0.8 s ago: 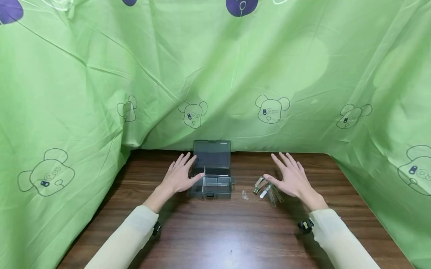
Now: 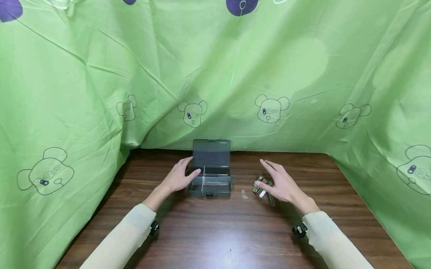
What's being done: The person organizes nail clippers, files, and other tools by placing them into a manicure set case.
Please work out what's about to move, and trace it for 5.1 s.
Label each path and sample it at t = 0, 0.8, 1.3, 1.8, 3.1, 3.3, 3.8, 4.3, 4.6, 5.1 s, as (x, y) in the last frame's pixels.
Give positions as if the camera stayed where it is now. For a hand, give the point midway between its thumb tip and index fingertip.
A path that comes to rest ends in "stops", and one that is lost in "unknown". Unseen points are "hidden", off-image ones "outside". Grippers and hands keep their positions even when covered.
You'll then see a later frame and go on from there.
small clear plastic piece: (243, 193) (243, 193) (243, 193) (243, 193) (215, 183) (206, 181) (195, 182) hidden hidden hidden
left hand: (194, 164) (190, 172) stops
right hand: (259, 172) (242, 193) (242, 197) (242, 196) (215, 183) (206, 182) (195, 183) (198, 183) (210, 182) (233, 185)

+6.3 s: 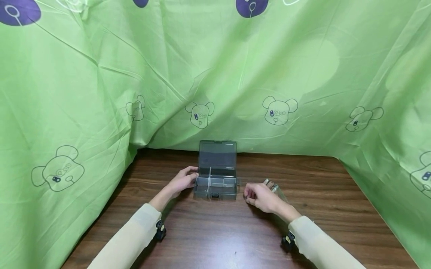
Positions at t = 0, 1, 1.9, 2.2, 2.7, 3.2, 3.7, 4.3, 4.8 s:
small clear plastic piece: (246, 197) (211, 182) hidden hidden hidden hidden hidden hidden hidden
right hand: (246, 201) (210, 185) (202, 183) (216, 184) (248, 182) (264, 187) stops

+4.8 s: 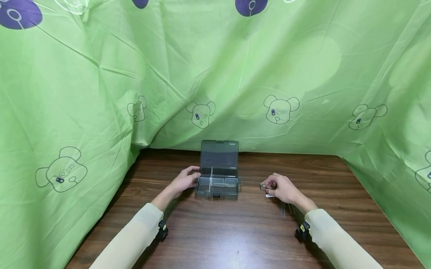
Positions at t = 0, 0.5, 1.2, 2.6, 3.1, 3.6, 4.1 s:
large silver nail clipper: (267, 187) (254, 177) (220, 181) (225, 193) stops
right hand: (266, 190) (252, 181) (217, 184) (242, 179) (263, 178) (265, 184) (264, 187)

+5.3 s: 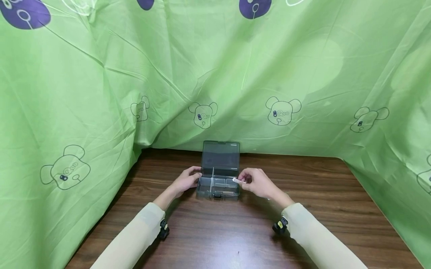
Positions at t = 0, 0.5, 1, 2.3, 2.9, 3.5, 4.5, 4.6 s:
small silver nail clipper: (239, 182) (222, 184) (221, 186) (228, 188) stops
white-tipped manicure tool: (274, 197) (274, 197) (274, 197) (274, 197) (274, 197) (274, 198) (268, 188) (265, 184)
right hand: (239, 185) (222, 186) (221, 188) (259, 189) (273, 198) (274, 200) (268, 190) (266, 187)

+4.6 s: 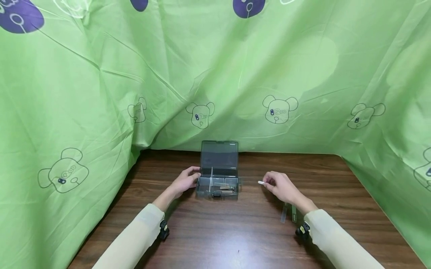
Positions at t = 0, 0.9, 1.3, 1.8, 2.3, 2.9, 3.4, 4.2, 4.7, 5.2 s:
white-tipped manicure tool: (263, 183) (227, 171) (221, 172) (219, 172) (220, 181) stops
clear glass nail file: (284, 213) (284, 213) (284, 213) (284, 213) (284, 213) (284, 213) (284, 213) (282, 212) (276, 209) (269, 199)
right hand: (264, 185) (227, 173) (221, 174) (219, 174) (221, 172) (249, 182) (275, 196) (283, 213) (281, 211) (273, 203)

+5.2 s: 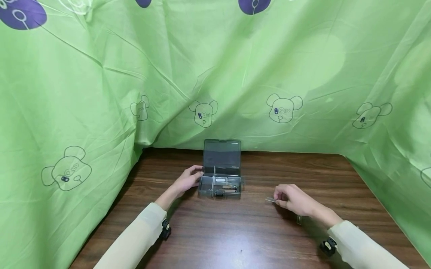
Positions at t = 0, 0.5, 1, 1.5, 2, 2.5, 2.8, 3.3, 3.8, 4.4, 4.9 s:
clear glass nail file: (273, 200) (262, 188) (238, 177) (228, 170) (223, 171) (225, 179) stops
right hand: (277, 203) (263, 191) (244, 180) (230, 171) (224, 173) (224, 173) (229, 171) (247, 181) (271, 189) (291, 203) (299, 213)

